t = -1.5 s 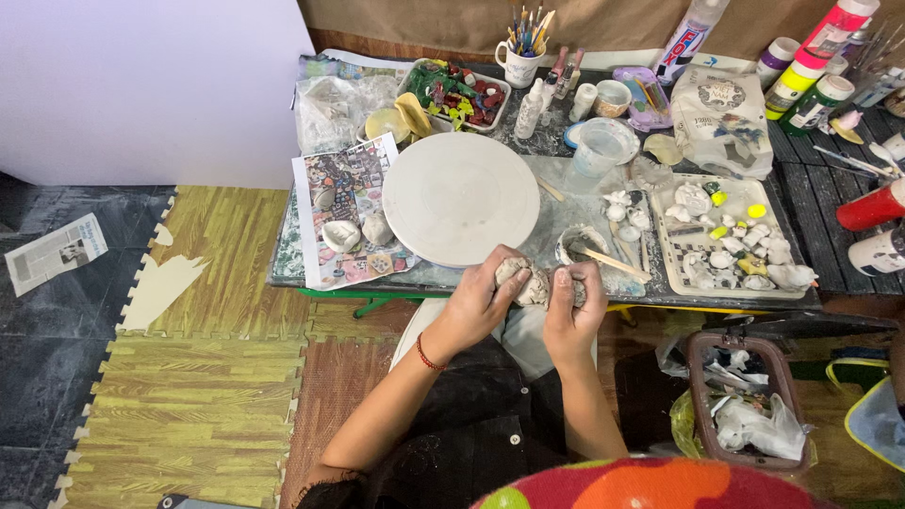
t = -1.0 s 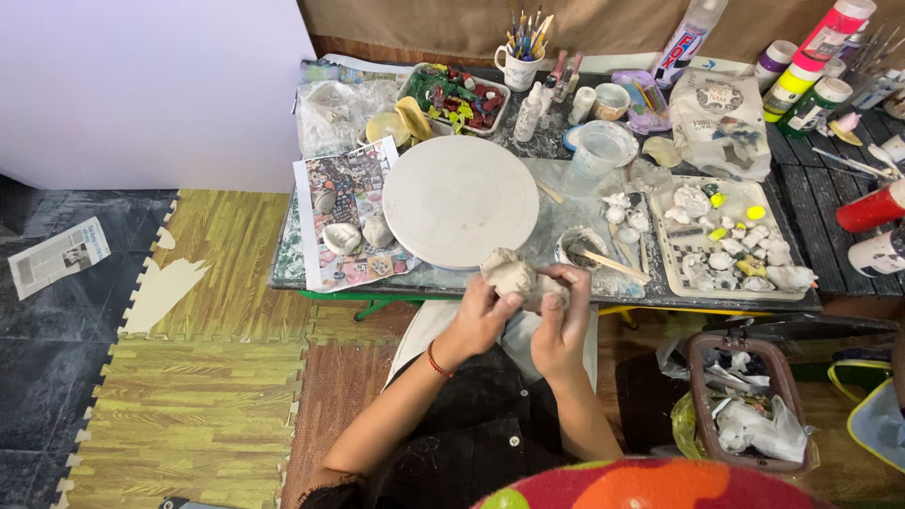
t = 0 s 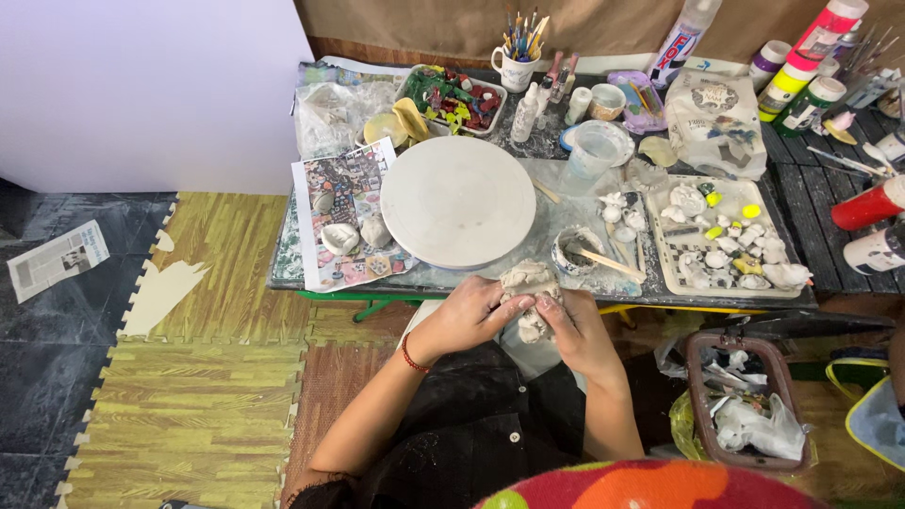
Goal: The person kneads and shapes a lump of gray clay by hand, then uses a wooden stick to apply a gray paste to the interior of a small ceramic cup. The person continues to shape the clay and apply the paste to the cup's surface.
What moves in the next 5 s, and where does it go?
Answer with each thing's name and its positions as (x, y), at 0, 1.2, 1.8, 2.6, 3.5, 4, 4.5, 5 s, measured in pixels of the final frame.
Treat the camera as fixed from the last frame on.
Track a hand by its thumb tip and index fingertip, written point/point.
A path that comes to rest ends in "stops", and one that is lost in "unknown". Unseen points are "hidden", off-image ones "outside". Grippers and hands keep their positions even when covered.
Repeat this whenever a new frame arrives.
lump of gray clay: (530, 290) (536, 264) (529, 246) (534, 181) (520, 144) (511, 138) (499, 144) (498, 159)
left hand: (527, 304)/(526, 303) (528, 265)/(550, 258) (515, 242)/(541, 238) (515, 164)/(541, 156) (526, 143)/(540, 143) (507, 145)/(512, 145) (497, 143)/(500, 146) (491, 166)/(494, 164)
right hand: (544, 299)/(525, 299) (552, 276)/(538, 286) (537, 277)/(524, 260) (536, 200)/(533, 175) (524, 188)/(519, 170) (518, 181)/(506, 166) (507, 183)/(495, 181) (504, 189)/(495, 186)

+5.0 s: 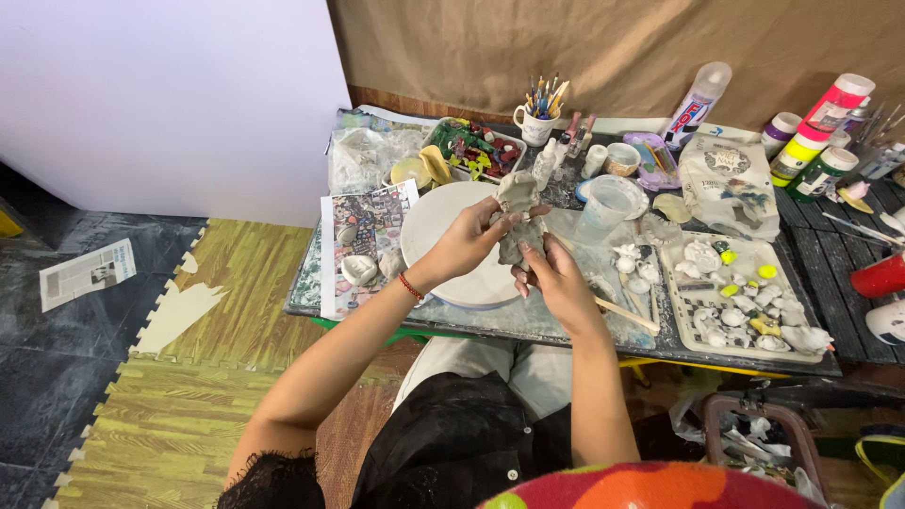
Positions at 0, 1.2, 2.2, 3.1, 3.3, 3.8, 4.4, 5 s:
lump of gray clay: (520, 215) (538, 243) (569, 275) (571, 275) (569, 277) (567, 285) stops
left hand: (513, 220)/(516, 219) (521, 234)/(527, 200) (545, 264)/(555, 252) (557, 259)/(564, 233) (552, 266)/(546, 259) (564, 279)/(556, 268) (563, 277)/(562, 274) (569, 282)/(586, 260)
right hand: (526, 243)/(516, 239) (555, 247)/(534, 241) (570, 282)/(566, 261) (574, 281)/(559, 264) (577, 285)/(557, 266) (576, 286)/(552, 274) (589, 282)/(550, 273) (590, 285)/(561, 269)

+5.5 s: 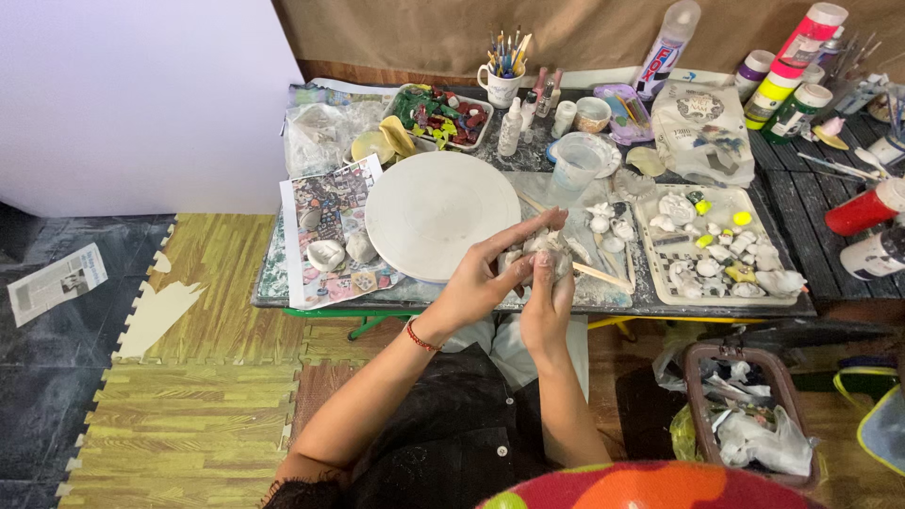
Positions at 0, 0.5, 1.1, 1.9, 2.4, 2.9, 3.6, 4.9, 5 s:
lump of gray clay: (542, 257) (546, 258) (517, 256) (528, 250) (556, 247) (581, 267) (529, 237) (576, 286) (577, 286)
left hand: (536, 262)/(555, 207) (534, 272)/(530, 195) (496, 230)/(534, 224) (460, 228)/(536, 222) (456, 206)/(547, 217) (437, 197)/(515, 178) (466, 210)/(537, 205) (460, 224)/(509, 186) (468, 222)/(524, 187)
right hand: (547, 259)/(525, 261) (564, 254)/(542, 255) (514, 246)/(555, 205) (509, 266)/(542, 214) (542, 231)/(547, 212) (613, 226)/(583, 245) (514, 287)/(504, 253) (626, 251)/(589, 285) (632, 257)/(590, 285)

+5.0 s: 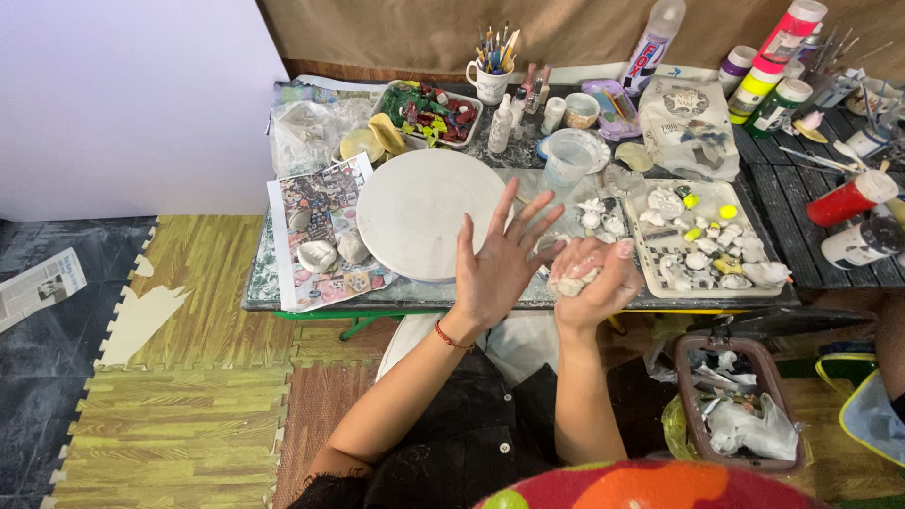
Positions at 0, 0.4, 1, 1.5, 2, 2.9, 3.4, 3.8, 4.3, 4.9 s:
lump of gray clay: (573, 279) (513, 263) (517, 264) (510, 275) (487, 234) (476, 256) (469, 248) (471, 251) (464, 261) (468, 266)
wooden stick: (600, 273) (600, 273) (600, 273) (600, 273) (619, 246) (530, 239) (479, 261) (468, 269) (472, 276) (482, 282)
left hand: (463, 215)/(519, 179) (488, 225)/(537, 244) (477, 226)/(520, 241) (523, 254)/(531, 243) (505, 235)/(497, 204) (486, 273)/(483, 237) (443, 234)/(476, 218) (455, 239)/(481, 231) (473, 253)/(479, 236) (473, 254)/(487, 245)
right hand: (629, 249)/(585, 277) (548, 271)/(554, 192) (583, 289)/(594, 240) (623, 292)/(627, 296) (645, 262)/(629, 261) (554, 259)/(531, 263) (513, 286)/(515, 280) (505, 288)/(507, 284) (509, 295)/(513, 292) (517, 305)/(519, 304)

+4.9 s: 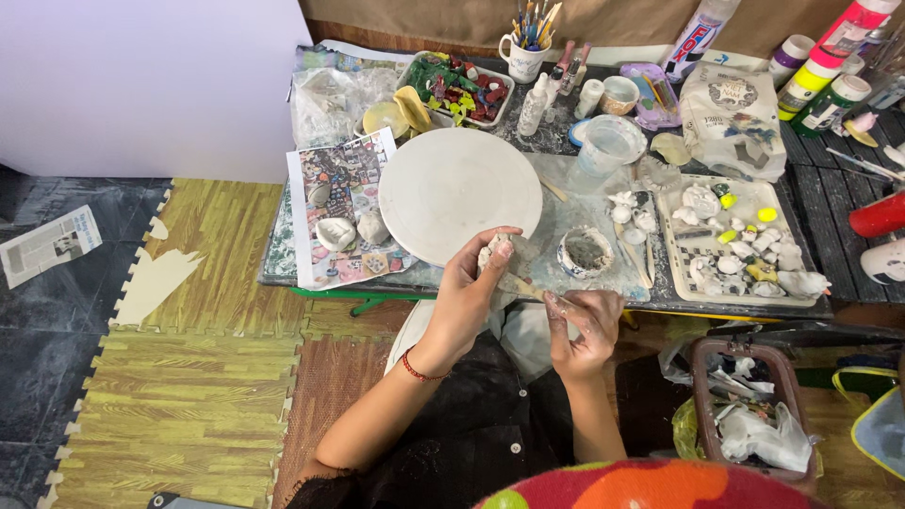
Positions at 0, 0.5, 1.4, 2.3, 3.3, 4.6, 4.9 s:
lump of gray clay: (502, 260) (504, 268) (507, 271) (519, 257) (492, 244) (503, 245) (495, 225)
wooden stick: (530, 290) (525, 295) (530, 298) (574, 275) (553, 303) (565, 292) (566, 299)
left hand: (508, 249)/(522, 239) (492, 242)/(515, 236) (493, 238)/(519, 231) (539, 277)/(510, 210) (542, 268)/(504, 209) (556, 269)/(516, 216) (521, 229)/(501, 192)
right hand: (548, 302)/(551, 302) (538, 300)/(541, 301) (540, 309)/(540, 306) (585, 299)/(572, 280) (572, 328)/(565, 308) (583, 327)/(578, 299) (592, 339)/(590, 316)

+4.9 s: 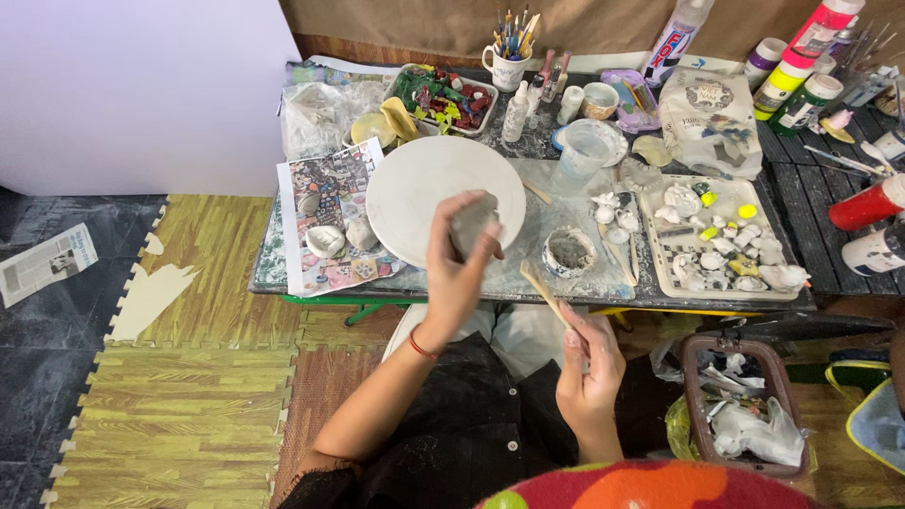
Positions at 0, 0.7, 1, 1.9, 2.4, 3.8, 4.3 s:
lump of gray clay: (474, 225) (517, 247) (526, 267) (520, 252) (529, 261) (487, 246) (510, 250)
wooden stick: (546, 296) (585, 289) (581, 300) (561, 308) (571, 314) (546, 310) (561, 310)
left hand: (499, 227)/(479, 194) (518, 247)/(519, 201) (536, 269)/(544, 220) (560, 299)/(523, 205) (564, 307)/(535, 213) (529, 266)/(479, 197) (513, 252)/(518, 215)
right hand: (570, 333)/(568, 310) (596, 328)/(601, 305) (605, 334)/(606, 314) (585, 324)/(567, 309) (599, 330)/(593, 326) (569, 344)/(565, 335) (581, 346)/(576, 335)

